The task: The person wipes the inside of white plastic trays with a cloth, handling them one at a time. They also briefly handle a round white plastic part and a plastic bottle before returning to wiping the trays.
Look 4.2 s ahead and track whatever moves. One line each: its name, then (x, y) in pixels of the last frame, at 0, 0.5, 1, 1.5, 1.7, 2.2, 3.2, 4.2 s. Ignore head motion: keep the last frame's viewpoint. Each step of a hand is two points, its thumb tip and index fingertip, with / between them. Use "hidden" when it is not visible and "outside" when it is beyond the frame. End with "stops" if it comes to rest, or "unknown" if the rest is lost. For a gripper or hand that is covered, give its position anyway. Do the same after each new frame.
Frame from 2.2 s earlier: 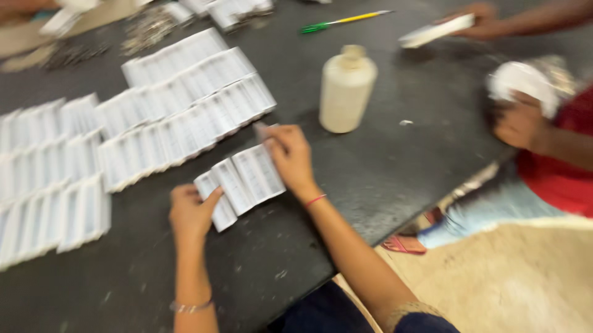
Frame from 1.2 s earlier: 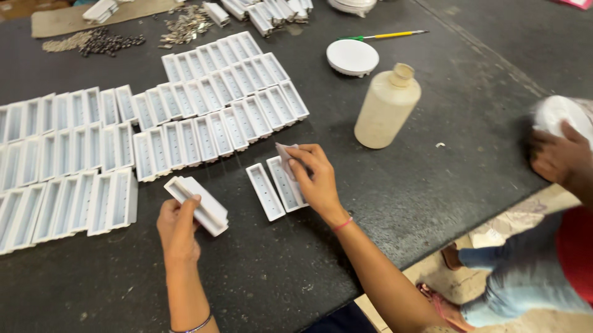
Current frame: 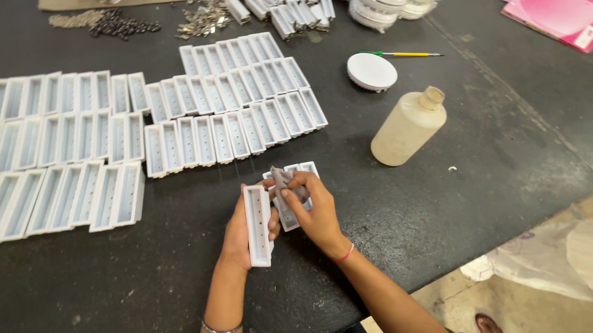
white rectangular plastic tray: (258, 226) (235, 223) (208, 213) (214, 212) stops
small grey cloth: (284, 185) (259, 188) (229, 176) stops
round white ribbed plastic part: (372, 71) (372, 71) (372, 71) (370, 68) (372, 69) (366, 74) (363, 102) (342, 113)
left hand: (243, 188)/(273, 186) (219, 189)/(248, 182) (189, 185)/(212, 171) (189, 180)/(220, 171) (190, 181)/(221, 172) (190, 181)/(221, 172) (188, 181)/(218, 170) (189, 181)/(215, 171)
right hand: (285, 192)/(292, 182) (322, 161)/(319, 148) (381, 134)/(403, 121) (359, 80)/(365, 72) (358, 81)/(361, 79) (363, 90)/(366, 89) (381, 85)/(385, 77) (370, 127)/(370, 116)

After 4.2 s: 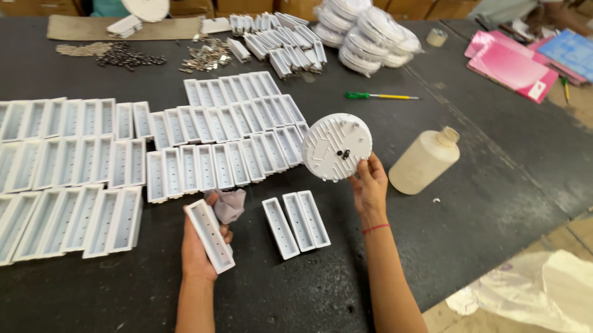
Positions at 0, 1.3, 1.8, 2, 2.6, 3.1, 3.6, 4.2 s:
round white ribbed plastic part: (337, 147) (348, 148) (350, 146) (351, 146) (352, 148) (352, 149) (352, 147) (361, 150)
left hand: (188, 207)/(214, 198) (185, 210)/(207, 202) stops
right hand: (363, 160)/(363, 151) (372, 160)/(372, 148) (372, 161)/(371, 152) (373, 161)/(371, 155) (373, 166)/(365, 162) (372, 166)/(363, 164) (372, 166)/(363, 161) (376, 161)/(366, 153)

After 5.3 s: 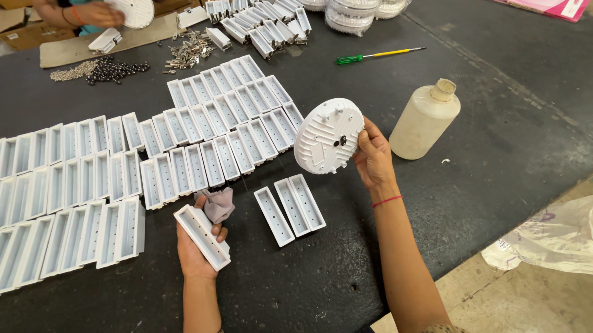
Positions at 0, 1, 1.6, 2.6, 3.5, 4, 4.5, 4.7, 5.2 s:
round white ribbed plastic part: (329, 136) (335, 136) (338, 140) (336, 143) (339, 137) (340, 134) (343, 137) (343, 137) (346, 143)
right hand: (362, 130)/(355, 116) (357, 132)/(358, 116) (354, 135)/(356, 117) (346, 139)/(359, 119) (352, 137)/(364, 119) (356, 135)/(365, 125) (362, 137)/(369, 124) (363, 138)/(370, 125) (367, 143)/(371, 127)

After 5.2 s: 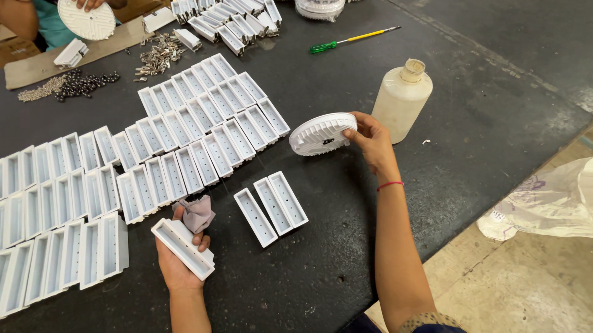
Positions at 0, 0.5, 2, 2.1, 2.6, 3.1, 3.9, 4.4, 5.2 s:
round white ribbed plastic part: (323, 134) (323, 135) (310, 148) (310, 148) (304, 146) (312, 141) (302, 140) (317, 139) (330, 124)
right hand: (344, 132)/(347, 115) (343, 133)/(346, 117) (325, 148)/(325, 129) (325, 148)/(325, 129) (316, 149)/(318, 129) (313, 142)/(320, 120) (300, 144)/(314, 125) (329, 140)/(338, 122) (353, 130)/(355, 120)

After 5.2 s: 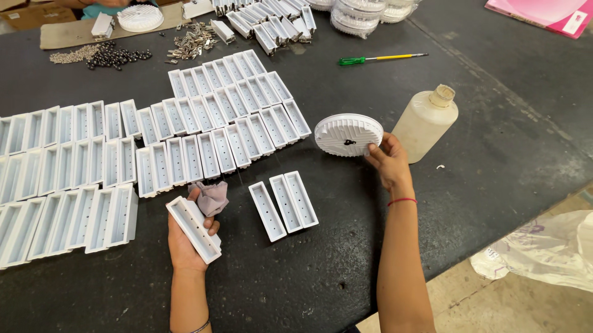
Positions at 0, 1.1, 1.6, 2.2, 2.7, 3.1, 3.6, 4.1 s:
white rectangular plastic tray: (194, 230) (193, 230) (194, 229) (198, 220) (198, 215) (204, 214) (211, 212) (209, 212)
small grey cloth: (212, 198) (211, 198) (212, 197) (211, 189) (204, 185) (209, 184) stops
round white ribbed plastic part: (348, 135) (351, 130) (353, 124) (341, 106) (201, 70) (123, 62) (127, 73) (131, 70)
left hand: (173, 206)/(192, 193) (171, 205)/(192, 193) (173, 204)/(195, 189) (170, 204)/(188, 189) (168, 199)/(188, 182) (171, 197)/(197, 181) (178, 195)/(206, 179) (175, 196)/(203, 178)
right hand: (370, 144)/(373, 135) (370, 143)/(370, 136) (370, 142)/(371, 137) (355, 130)/(355, 123) (222, 83)/(230, 81) (139, 69)/(137, 56) (140, 76)/(135, 68) (146, 71)/(139, 60)

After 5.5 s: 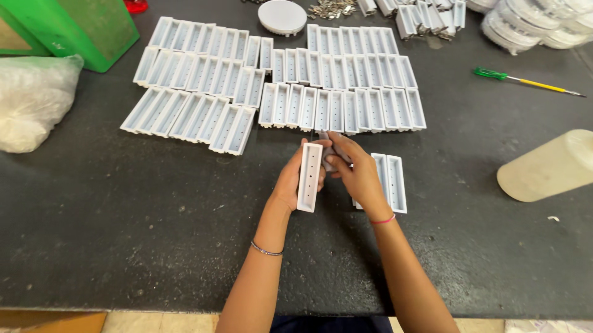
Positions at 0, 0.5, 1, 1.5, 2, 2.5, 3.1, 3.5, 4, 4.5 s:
white rectangular plastic tray: (309, 177) (309, 166) (317, 178) (305, 169) (315, 179) (297, 179) (311, 181) (288, 163) stops
small grey cloth: (331, 153) (344, 146) (327, 144) (304, 161) (322, 146) (305, 157) (317, 150) (290, 195) (326, 150) (293, 180)
left hand: (302, 140)/(329, 145) (298, 138)/(314, 142) (313, 147)/(321, 144) (299, 144)/(305, 138) (307, 151)/(313, 143) (293, 150)/(299, 146) (308, 154)/(315, 147) (278, 136)/(287, 129) (278, 136)/(292, 129) (272, 136)/(283, 129)
right hand: (330, 159)/(331, 135) (344, 143)/(348, 127) (330, 154)/(325, 141) (316, 169)/(308, 156) (322, 163)/(316, 150) (314, 171)/(310, 162) (321, 165)/(317, 154) (301, 203)/(291, 196) (333, 156)/(330, 144) (303, 188)/(292, 178)

